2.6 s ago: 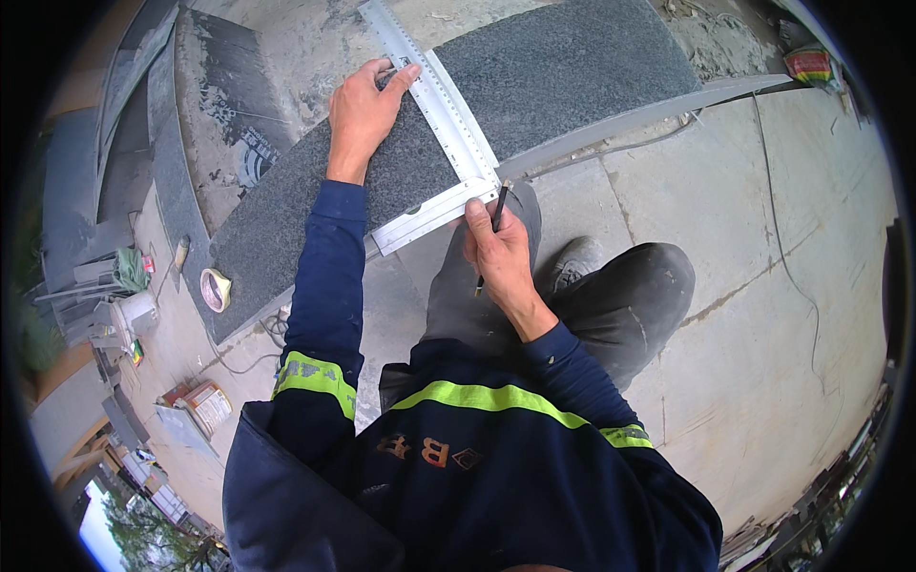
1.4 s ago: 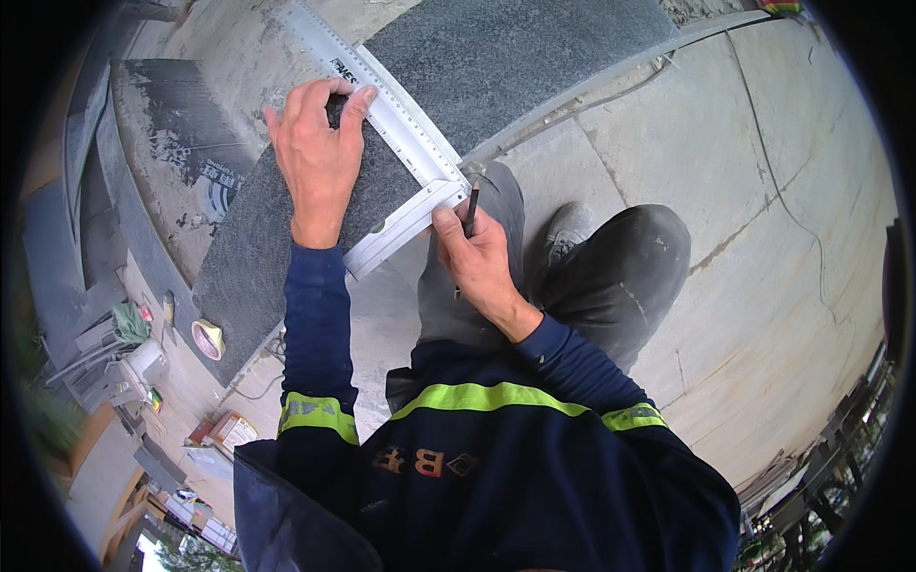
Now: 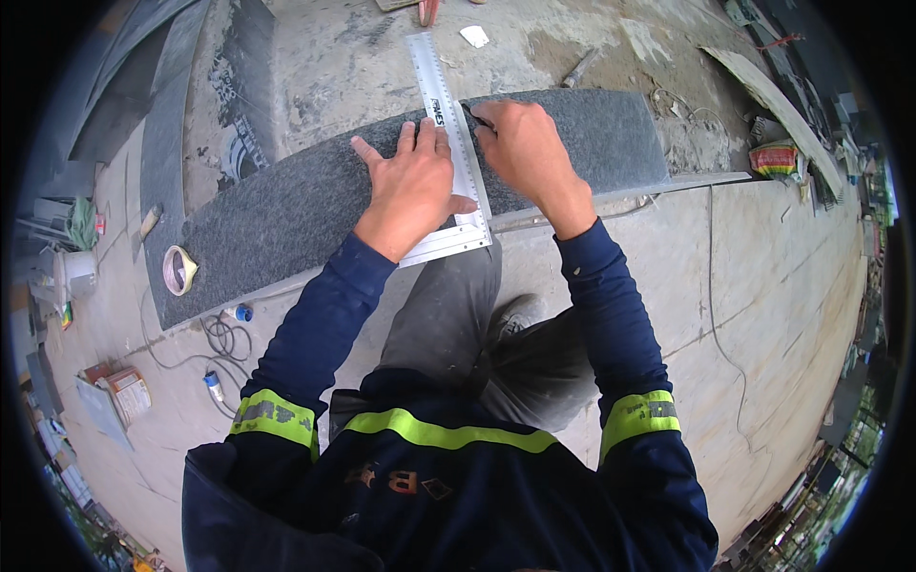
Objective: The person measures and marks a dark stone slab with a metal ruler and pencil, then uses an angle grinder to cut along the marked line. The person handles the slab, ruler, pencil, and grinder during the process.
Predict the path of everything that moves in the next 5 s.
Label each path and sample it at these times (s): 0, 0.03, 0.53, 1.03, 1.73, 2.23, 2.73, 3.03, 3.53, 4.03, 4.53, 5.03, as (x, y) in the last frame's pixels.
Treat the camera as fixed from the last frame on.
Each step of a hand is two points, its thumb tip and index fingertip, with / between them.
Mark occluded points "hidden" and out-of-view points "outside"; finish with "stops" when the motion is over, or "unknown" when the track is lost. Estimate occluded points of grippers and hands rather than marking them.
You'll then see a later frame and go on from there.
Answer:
metal L-shaped square ruler: (452, 143) (452, 143) (453, 142) (459, 145) (439, 157) (158, 135) (172, 140) (163, 135) stops
black pencil: (478, 119) (477, 118) (470, 109) (538, 297) (466, 568) hidden hidden hidden hidden hidden hidden hidden
roll of masking tape: (179, 270) (179, 270) (179, 270) (179, 270) (179, 270) (179, 270) (179, 270) (174, 263) (134, 159) (140, 172) (150, 165) (150, 165)
left hand: (462, 207)/(434, 132) (463, 207)/(434, 132) (463, 207)/(434, 134) (464, 207)/(437, 135) (435, 254)/(436, 202) (159, 162)/(155, 127) (173, 153)/(164, 139) (189, 243)/(166, 236) (152, 162)/(143, 157) (179, 164)/(165, 157) (157, 228)/(143, 228) (194, 243)/(177, 246)
right hand: (485, 131)/(479, 115) (483, 130)/(478, 115) (481, 122)/(474, 110) (559, 301)/(538, 281) unknown

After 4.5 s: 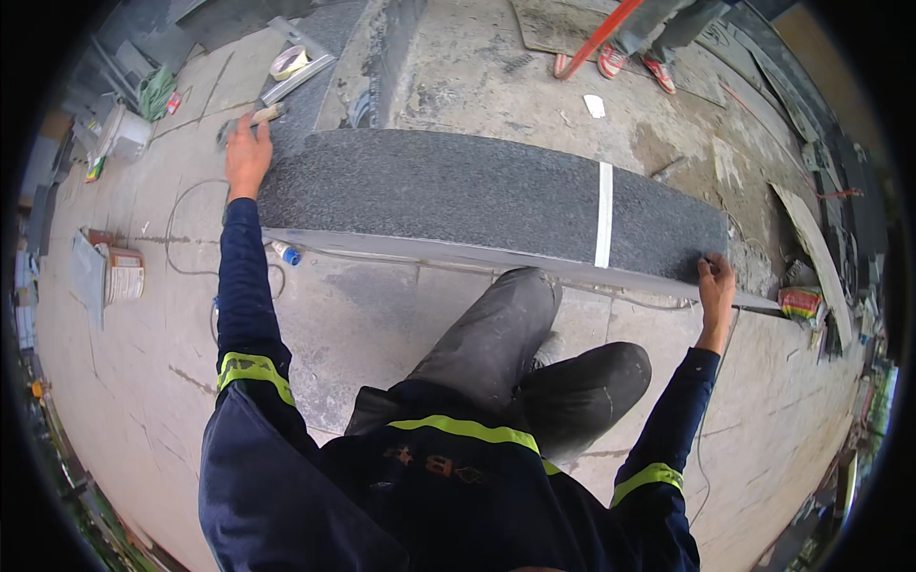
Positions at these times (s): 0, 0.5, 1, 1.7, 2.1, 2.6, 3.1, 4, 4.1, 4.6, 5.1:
dark stone slab with tape stripe: (494, 197) (509, 204) (484, 182) (521, 241) (485, 457) (248, 519) (113, 416) (101, 299) (100, 296) (99, 290) (94, 280)
left hand: (265, 127)/(248, 119) (301, 160)/(278, 153) (468, 145)/(412, 149) (476, 161)/(401, 178) (315, 396)/(264, 402) (131, 488)/(149, 501) (69, 399)/(81, 421) (87, 313)/(91, 331) (87, 308)/(90, 326) (88, 270)/(87, 275) (90, 257)/(90, 257)
right hand: (704, 261)/(710, 254) (707, 210)/(717, 202) (691, 176)/(698, 191) (746, 202)/(751, 224) (791, 290)/(795, 321) (307, 347)/(404, 358) (93, 253)/(110, 252) (104, 215)/(112, 212) (107, 213)/(115, 211) (125, 250)/(133, 262) (120, 268)/(125, 284)

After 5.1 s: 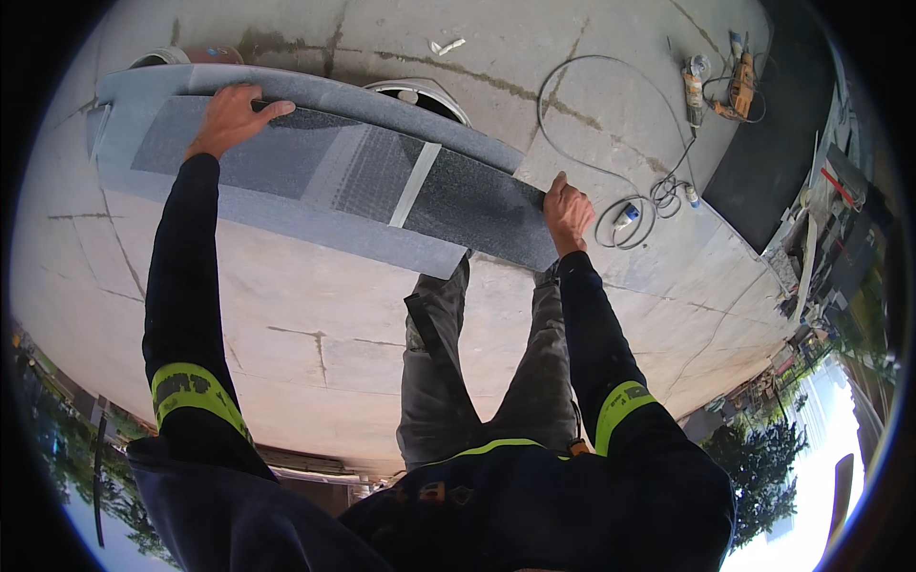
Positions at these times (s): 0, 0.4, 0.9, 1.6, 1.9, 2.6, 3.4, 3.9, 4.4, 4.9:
dark stone slab with tape stripe: (365, 172) (348, 172) stops
orange and white angle grinder: (694, 92) (694, 92) (694, 92) (694, 92) (694, 92) (709, 117) (738, 299) (692, 287) (691, 274) (695, 268)
blue and white power plug: (693, 196) (693, 196) (693, 196) (693, 196) (693, 196) (666, 224) (717, 301) (706, 301) (716, 296) (708, 299)
blue and white extension cord socket: (625, 216) (625, 216) (625, 216) (625, 216) (625, 216) (625, 216) (706, 279) (704, 278) (697, 287) (691, 267)
left hand: (291, 110)/(252, 109) (254, 105)/(240, 93) (462, 294)/(460, 281) (677, 117)/(658, 111) (685, 94)/(666, 83) (714, 111)/(708, 103) (748, 283)/(747, 261) (695, 282)/(699, 265) (689, 269)/(693, 244) (696, 255)/(698, 241)
right hand: (561, 174)/(557, 198) (523, 163)/(520, 182) (554, 220)/(553, 210) (659, 226)/(652, 222) (676, 193)/(665, 193) (657, 228)/(660, 225) (697, 290)/(710, 283) (695, 291)/(703, 282) (703, 304)/(709, 282) (698, 303)/(706, 288)

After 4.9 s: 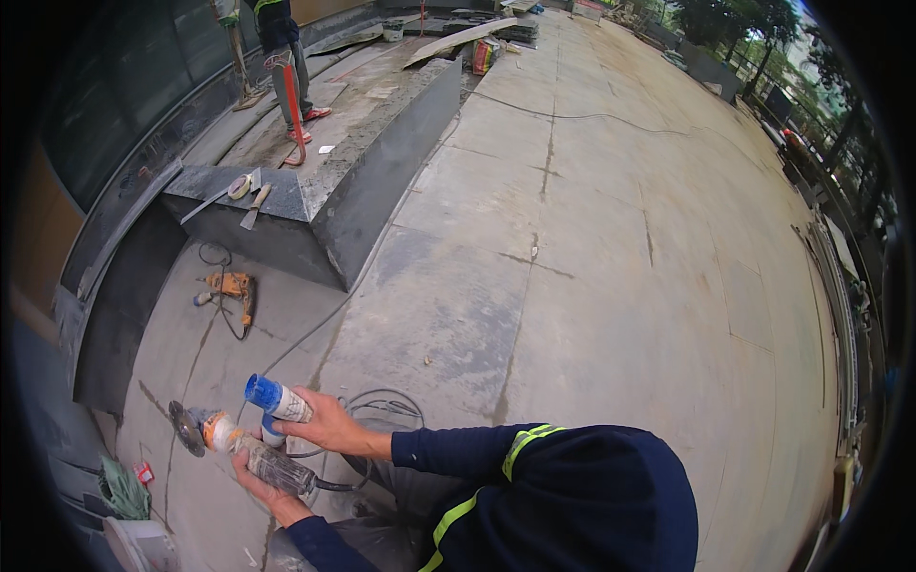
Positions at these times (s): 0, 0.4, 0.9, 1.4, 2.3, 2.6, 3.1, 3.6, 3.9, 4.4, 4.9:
orange and white angle grinder: (246, 450) (251, 452) (255, 458) (255, 454) (264, 459) (266, 447) (251, 454) (273, 484) (305, 561) outside hidden
blue and white power plug: (276, 399) (342, 365) (349, 399) (344, 402) (338, 438) (342, 421) (347, 343) (341, 397) stops
blue and white extension cord socket: (273, 430) (296, 420) (306, 425) (309, 424) (314, 445) (322, 430) (327, 420) (331, 411) (335, 418) stops
left hand: (240, 449)/(246, 431) (242, 444)/(252, 434) (249, 448)/(258, 432) (253, 449)/(259, 431) (256, 447)/(266, 436) (261, 435)/(273, 428) (242, 439)/(247, 439) (262, 468)/(271, 468) (313, 538)/(326, 543) outside outside
right hand: (276, 428)/(278, 399) (334, 399)/(332, 365) (338, 424)/(327, 397) (340, 430)/(324, 403) (336, 463)/(331, 436) (328, 453)/(333, 431) (319, 371)/(334, 372) (288, 425)/(294, 421) outside/(313, 548) unknown

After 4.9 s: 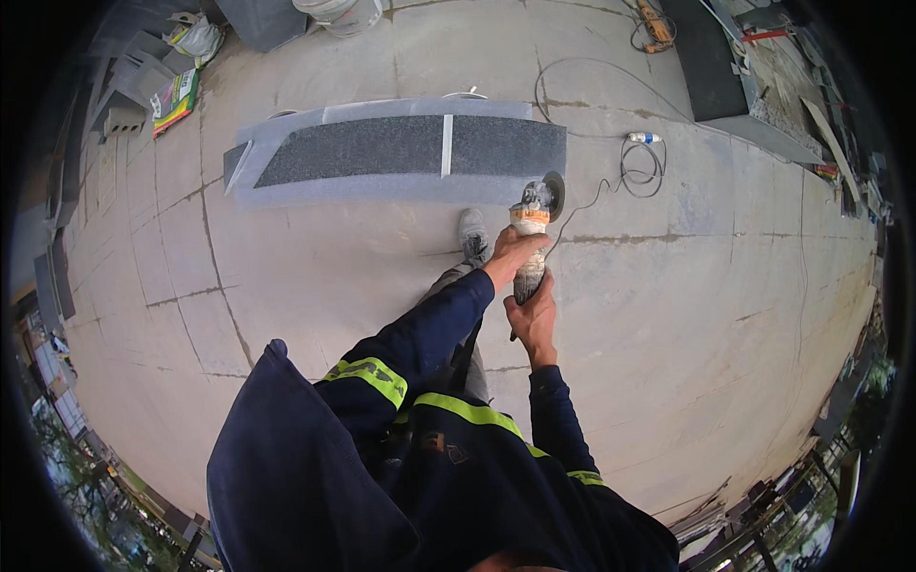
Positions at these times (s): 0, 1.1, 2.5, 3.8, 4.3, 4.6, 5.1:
orange and white angle grinder: (530, 243) (425, 132) (429, 134) (428, 132) (427, 140) (428, 137) (429, 132)
left hand: (549, 241)/(543, 238) (437, 121)/(441, 122) (435, 112)/(445, 117) (434, 112)/(444, 117) (434, 127)/(443, 130) (435, 123)/(444, 128) (438, 119)/(443, 123)
right hand: (512, 298)/(545, 266) (408, 175)/(438, 143) (415, 173)/(436, 143) (415, 172)/(438, 139) (416, 182)/(438, 148) (417, 178)/(439, 144) (417, 173)/(439, 139)

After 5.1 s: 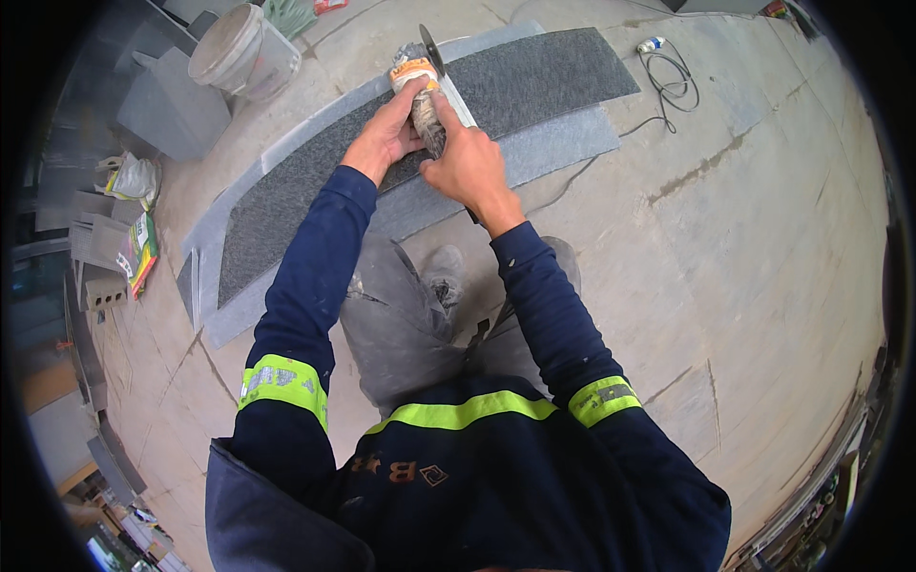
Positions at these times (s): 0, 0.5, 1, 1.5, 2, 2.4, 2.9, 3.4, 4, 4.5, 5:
orange and white angle grinder: (421, 100) (424, 111) (420, 100) (426, 114) (420, 99) (428, 118) (421, 105) (426, 109) (430, 120) (431, 124) (423, 105)
left hand: (423, 77)/(434, 90) (432, 87)/(439, 104) (425, 75)/(434, 94) (429, 88)/(439, 108) (424, 75)/(431, 94) (430, 92)/(439, 110) (425, 80)/(434, 98) (430, 87)/(438, 107) (433, 97)/(440, 113) (434, 99)/(442, 120) (426, 83)/(435, 97)
right hand: (433, 166)/(442, 97) (440, 181)/(448, 111) (432, 169)/(441, 98) (442, 188)/(450, 114) (432, 168)/(441, 98) (445, 191)/(451, 117) (437, 173)/(442, 102) (441, 182)/(448, 109) (450, 196)/(454, 120) (450, 201)/(455, 124) (438, 175)/(446, 102)

